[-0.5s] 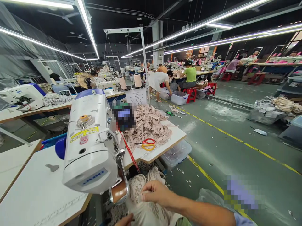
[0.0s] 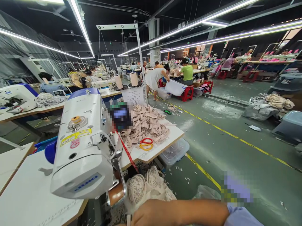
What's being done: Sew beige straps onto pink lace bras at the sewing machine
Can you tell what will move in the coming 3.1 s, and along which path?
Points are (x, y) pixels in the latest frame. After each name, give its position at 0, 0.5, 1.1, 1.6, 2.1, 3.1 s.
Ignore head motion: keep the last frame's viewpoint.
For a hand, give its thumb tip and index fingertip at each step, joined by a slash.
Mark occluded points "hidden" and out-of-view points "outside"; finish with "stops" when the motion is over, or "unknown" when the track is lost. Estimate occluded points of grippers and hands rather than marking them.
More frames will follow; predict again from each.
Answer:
pink lace bra: (132, 220) outside outside outside outside (128, 218)
beige strap: hidden (128, 224) (125, 213) (129, 205) (131, 208) (119, 196)
right hand: outside (129, 220)/(127, 222) (127, 211)/(125, 218) (128, 209)/(128, 217) (129, 215)/(127, 220) (122, 193)/(118, 192)

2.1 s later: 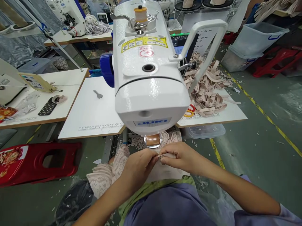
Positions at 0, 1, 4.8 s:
pink lace bra: (165, 171) (160, 161) hidden
beige strap: (164, 156) (155, 141) hidden
left hand: (157, 156)/(157, 160) (144, 148)/(152, 142) unknown
right hand: (162, 160)/(158, 161) (159, 141)/(154, 138) unknown

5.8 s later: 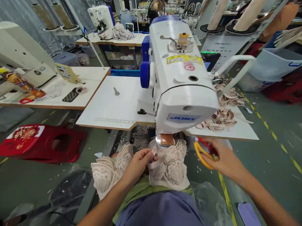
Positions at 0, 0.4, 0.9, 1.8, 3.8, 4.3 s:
red and yellow scissors: (182, 141) (172, 169) (175, 174) hidden (204, 117) (204, 117)
pink lace bra: (169, 171) (165, 172) (165, 168) (168, 168) (171, 150) (174, 151)
beige strap: (154, 159) (158, 157) (155, 156) (156, 149) hidden hidden
left hand: (156, 150)/(157, 156) (158, 155)/(160, 160) (156, 150)/(156, 159) (150, 150)/(154, 150) (160, 144)/(159, 145) (159, 142)/(160, 142)

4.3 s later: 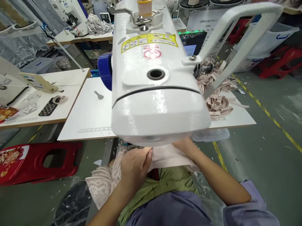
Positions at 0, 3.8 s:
pink lace bra: (168, 158) (167, 180)
left hand: (149, 151)/(151, 149) (164, 168)/(160, 175)
right hand: (161, 128)/(161, 132) (183, 90)/(182, 96)

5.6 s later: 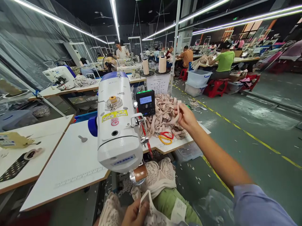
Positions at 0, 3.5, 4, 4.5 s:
pink lace bra: (155, 215) (150, 213) (151, 196) (151, 191)
left hand: (147, 200)/(150, 210) (139, 185)/(147, 183) (137, 189)/(141, 181) (136, 189)/(140, 182)

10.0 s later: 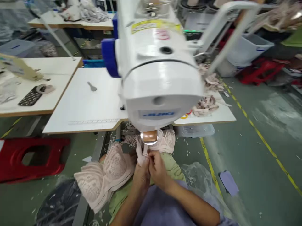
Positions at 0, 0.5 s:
left hand: (146, 156)/(151, 156) (153, 167)/(146, 177)
right hand: (147, 157)/(146, 157) (152, 172)/(151, 170)

